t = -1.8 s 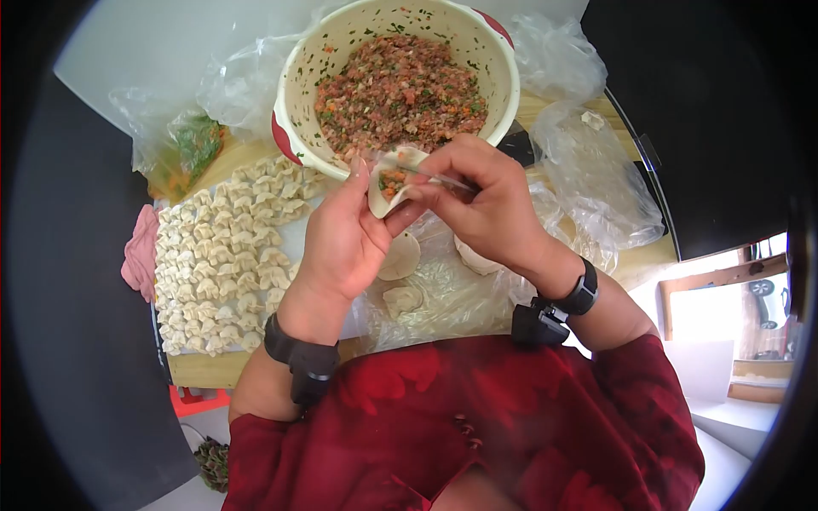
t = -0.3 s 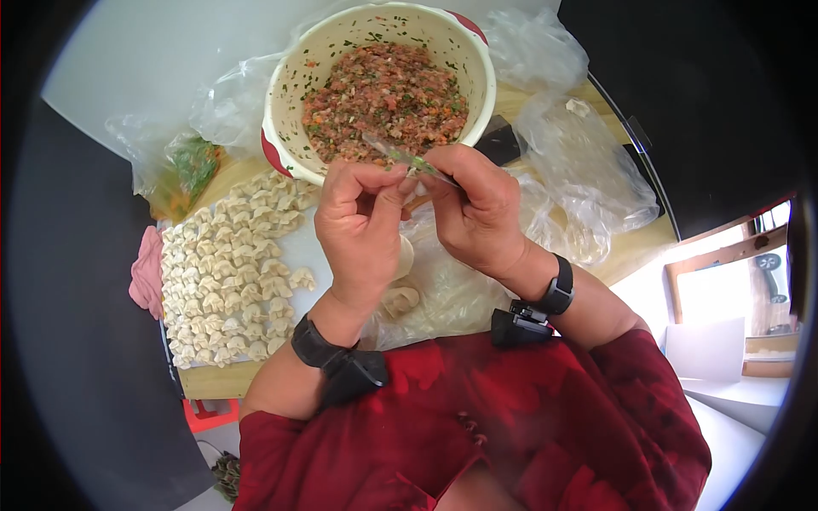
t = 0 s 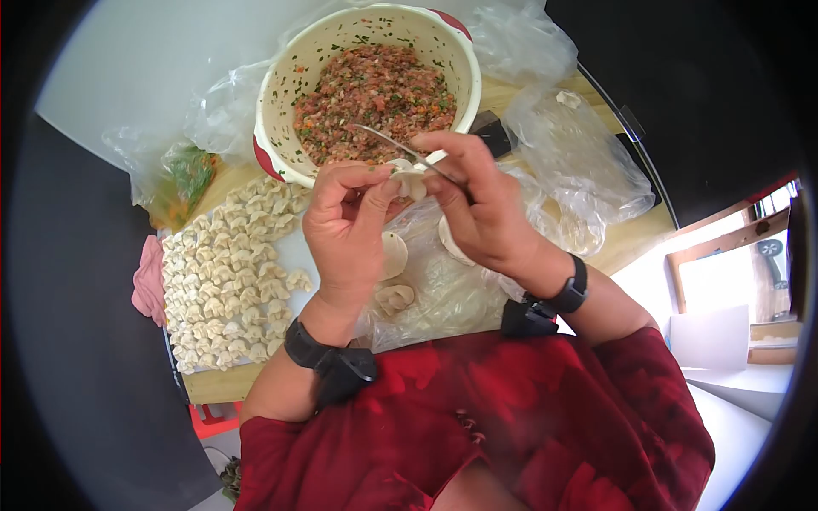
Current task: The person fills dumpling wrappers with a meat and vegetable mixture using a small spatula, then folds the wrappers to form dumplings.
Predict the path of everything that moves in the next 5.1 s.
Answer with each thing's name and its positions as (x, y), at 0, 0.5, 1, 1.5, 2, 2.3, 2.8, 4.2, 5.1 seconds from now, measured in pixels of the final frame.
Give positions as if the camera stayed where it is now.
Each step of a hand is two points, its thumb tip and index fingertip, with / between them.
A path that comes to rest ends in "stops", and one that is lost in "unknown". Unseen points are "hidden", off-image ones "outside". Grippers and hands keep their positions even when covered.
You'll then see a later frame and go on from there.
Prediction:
small metal spatula: (412, 153) (469, 169) (581, 88) (584, 97) (590, 75) (525, 133) (491, 175) (401, 151) (399, 158)
dumpling wrapper with filling: (409, 180) (472, 177) (583, 110) stops
dumpling wrapper with filling: hidden (474, 230) (474, 230) (474, 230) (474, 230) (474, 230) (455, 217) (376, 221) (378, 219)
left hand: (392, 182)/(384, 177) (417, 204)/(425, 174) (431, 248)/(442, 236) (437, 244)/(448, 235) (460, 259)/(470, 243) (464, 251)/(465, 235) (447, 213)/(447, 213) (344, 208)/(366, 202) (341, 203)/(362, 190)
right hand: (428, 185)/(426, 158) (495, 172)/(493, 152) (586, 104)/(585, 96) (588, 114)/(584, 104) (594, 95)/(587, 91) (540, 159)/(529, 167) (496, 202)/(501, 211) (422, 135)/(421, 136) (423, 147)/(421, 143)

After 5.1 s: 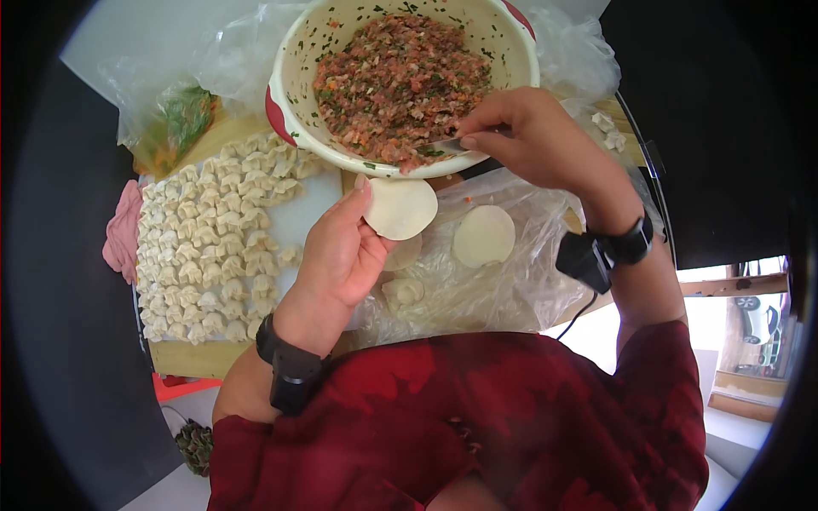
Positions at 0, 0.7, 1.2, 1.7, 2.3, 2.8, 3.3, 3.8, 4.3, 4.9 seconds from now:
small metal spatula: (444, 147) (455, 184) (442, 182) (470, 199) (479, 145) (465, 163) (481, 190) (514, 234) (631, 144) (625, 146)
dumpling wrapper with filling: (400, 208) (395, 217) (389, 181) (419, 202) (438, 193) (448, 186) (478, 166) (525, 209) (627, 158) (624, 164)
left hand: (364, 182)/(387, 172) (354, 192)/(388, 183) (343, 156)/(374, 139) (390, 170)/(434, 159) (418, 173)/(451, 162) (438, 196)/(444, 170) (473, 179)/(466, 165) (491, 211)/(507, 190) (482, 265)/(499, 248) (464, 261)/(487, 243)
right hand: (475, 142)/(471, 137) (491, 208)/(477, 187) (490, 201)/(475, 182) (453, 215)/(460, 196) (457, 205)/(469, 189) (467, 200)/(472, 183) (502, 194)/(510, 184) (539, 225)/(551, 193) (631, 157)/(631, 148) (632, 164)/(628, 153)

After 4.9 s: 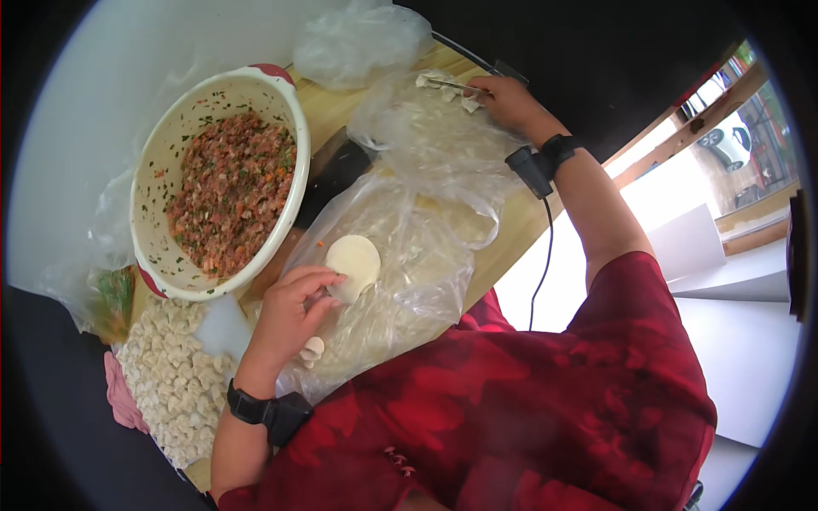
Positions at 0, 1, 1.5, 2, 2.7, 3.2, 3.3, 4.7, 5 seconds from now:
small metal spatula: (460, 86) (273, 253) (255, 194) (264, 219) (238, 286) (241, 308) (238, 304) (247, 254) (248, 286)
dumpling wrapper with filling: (353, 261) (321, 278) (290, 305) (286, 300) (281, 300) (272, 293) (274, 291) (287, 294) (289, 297)
left hand: (331, 304)/(340, 279) (274, 300)/(290, 278) (242, 316)/(262, 301) (222, 309)/(244, 290) (210, 316)/(230, 292) (203, 320)/(229, 291) (203, 317)/(228, 286) (218, 309)/(241, 282) (222, 314)/(244, 290)
right hand: (478, 98)/(469, 90) (305, 258)/(302, 264) (270, 169)/(273, 167) (268, 199)/(269, 199) (266, 263)/(248, 261) (298, 287)/(255, 295) (296, 290)/(254, 298) (274, 236)/(261, 233) (288, 277)/(264, 280)

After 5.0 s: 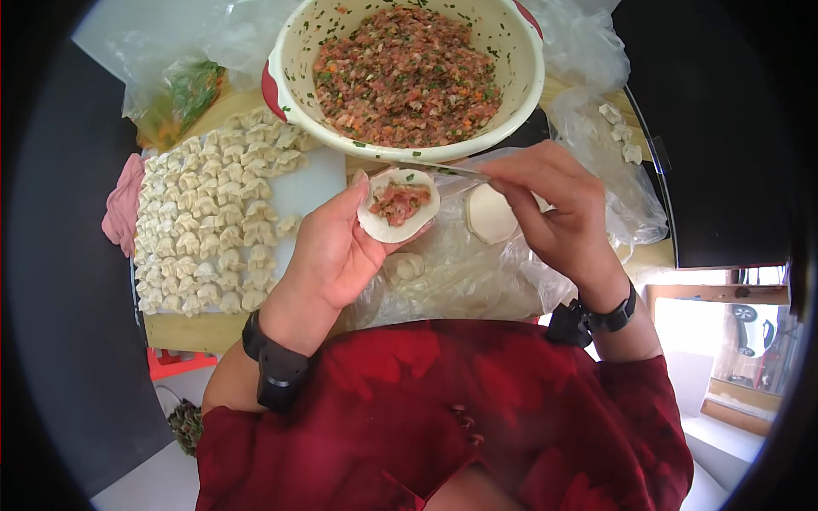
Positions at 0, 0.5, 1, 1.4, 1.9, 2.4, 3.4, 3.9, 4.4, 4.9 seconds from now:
small metal spatula: (450, 169) (435, 158) (463, 85) (462, 83) (400, 129) (405, 164) (453, 79) (415, 126) (466, 141) (611, 103)
dumpling wrapper with filling: (399, 204) (388, 164) (367, 129) (360, 116) (385, 125) (391, 131) (416, 140) (423, 143) (455, 146) (617, 128)
left hand: (359, 177)/(396, 169) (338, 137)/(379, 120) (318, 112)/(352, 94) (313, 103)/(343, 85) (323, 99)/(378, 83) (325, 114)/(387, 99) (394, 142)/(396, 118) (406, 148)/(398, 141) (422, 156)/(418, 147) (462, 234)/(481, 210)
right hand: (500, 190)/(485, 176) (495, 171)/(481, 154) (496, 112)/(487, 93) (493, 108)/(485, 93) (421, 160)/(426, 127) (415, 164)/(420, 149) (435, 146)/(449, 132) (454, 149)/(452, 128) (478, 169)/(497, 142) (610, 129)/(611, 119)

